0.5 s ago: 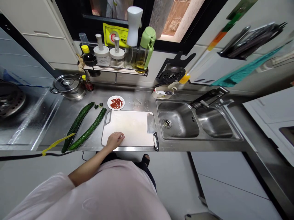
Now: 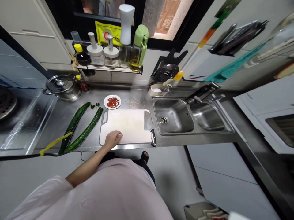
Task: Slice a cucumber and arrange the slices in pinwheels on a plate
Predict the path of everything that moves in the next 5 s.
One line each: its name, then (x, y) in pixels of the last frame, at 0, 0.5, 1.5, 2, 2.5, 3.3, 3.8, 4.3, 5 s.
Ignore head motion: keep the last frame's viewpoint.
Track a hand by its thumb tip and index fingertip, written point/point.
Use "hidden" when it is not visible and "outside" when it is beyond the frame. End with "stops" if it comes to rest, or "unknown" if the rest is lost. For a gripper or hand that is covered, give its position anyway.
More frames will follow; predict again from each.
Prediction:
white square plate: hidden hidden (159, 116) (137, 105) (134, 104) stops
left hand: (122, 135)/(121, 134) (122, 135)/(121, 135) (127, 119)/(127, 119) (129, 106)/(128, 109) (127, 108)/(125, 110) (127, 110)/(124, 108) stops

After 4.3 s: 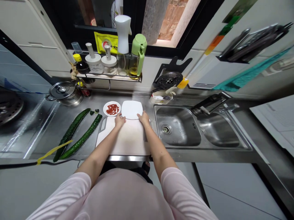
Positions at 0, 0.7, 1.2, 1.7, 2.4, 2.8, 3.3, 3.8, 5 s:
long green cucumber: (84, 139) (84, 139) (84, 139) (84, 139) (83, 139) (84, 139) (95, 143) stops
black-handled cleaver: (147, 136) (147, 136) (147, 136) (150, 137) (149, 139) (149, 141) (149, 141) (146, 141) (120, 137)
left hand: (125, 117)/(122, 114) (125, 117)/(122, 114) (125, 117)/(122, 114) (103, 121)/(100, 117) (97, 127)/(93, 122) (98, 130)/(96, 123) (107, 141)/(109, 132) (107, 142)/(110, 134) (118, 136)/(120, 133)
right hand: (138, 115)/(142, 112) (138, 115)/(142, 113) (138, 114)/(143, 112) (149, 139)/(153, 135) (150, 142)/(154, 137) (150, 142)/(154, 138) (150, 141)/(154, 138) (148, 143)/(148, 139) (125, 141)/(126, 140)

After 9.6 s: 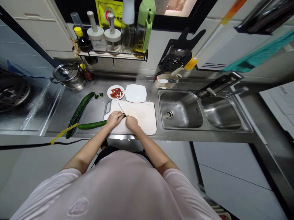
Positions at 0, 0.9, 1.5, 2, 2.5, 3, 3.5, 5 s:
black-handled cleaver: (124, 114) (125, 114) (126, 115) (127, 118) (125, 115) (127, 118) (128, 121) (138, 123)
left hand: (123, 116)/(125, 115) (123, 116)/(125, 116) (123, 116)/(125, 115) (123, 116)/(125, 116) (123, 116)/(125, 116) (123, 116)/(125, 115) (123, 116)/(125, 115) (130, 117)/(132, 114)
right hand: (128, 119)/(127, 118) (129, 120)/(128, 120) (130, 122)/(128, 120) (131, 124)/(130, 123) (129, 121)/(127, 119) (130, 123)/(129, 122) (132, 127)/(131, 126) (141, 124)/(140, 117)

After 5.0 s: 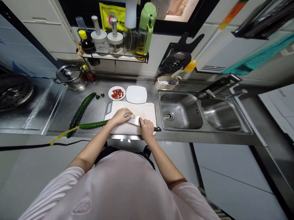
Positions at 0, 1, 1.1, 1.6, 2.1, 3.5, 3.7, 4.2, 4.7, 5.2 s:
black-handled cleaver: (139, 123) (140, 121) (140, 121) (140, 121) (140, 120) (128, 117) (128, 117) (129, 119) (130, 123) (128, 118)
thin cucumber slice: (132, 116) (115, 104) stops
left hand: (131, 117)/(133, 114) (114, 104)/(114, 104) (114, 104)/(114, 103) (114, 103)/(114, 103) (113, 106)/(113, 105) (124, 117)/(125, 115) stops
right hand: (141, 125)/(140, 118) (145, 127)/(145, 121) (145, 127)/(145, 121) (145, 127)/(145, 121) (144, 124)/(143, 121) (131, 123)/(131, 122) (131, 123)/(131, 122) (132, 125)/(131, 125) (133, 127)/(133, 127) (131, 123)/(130, 123)

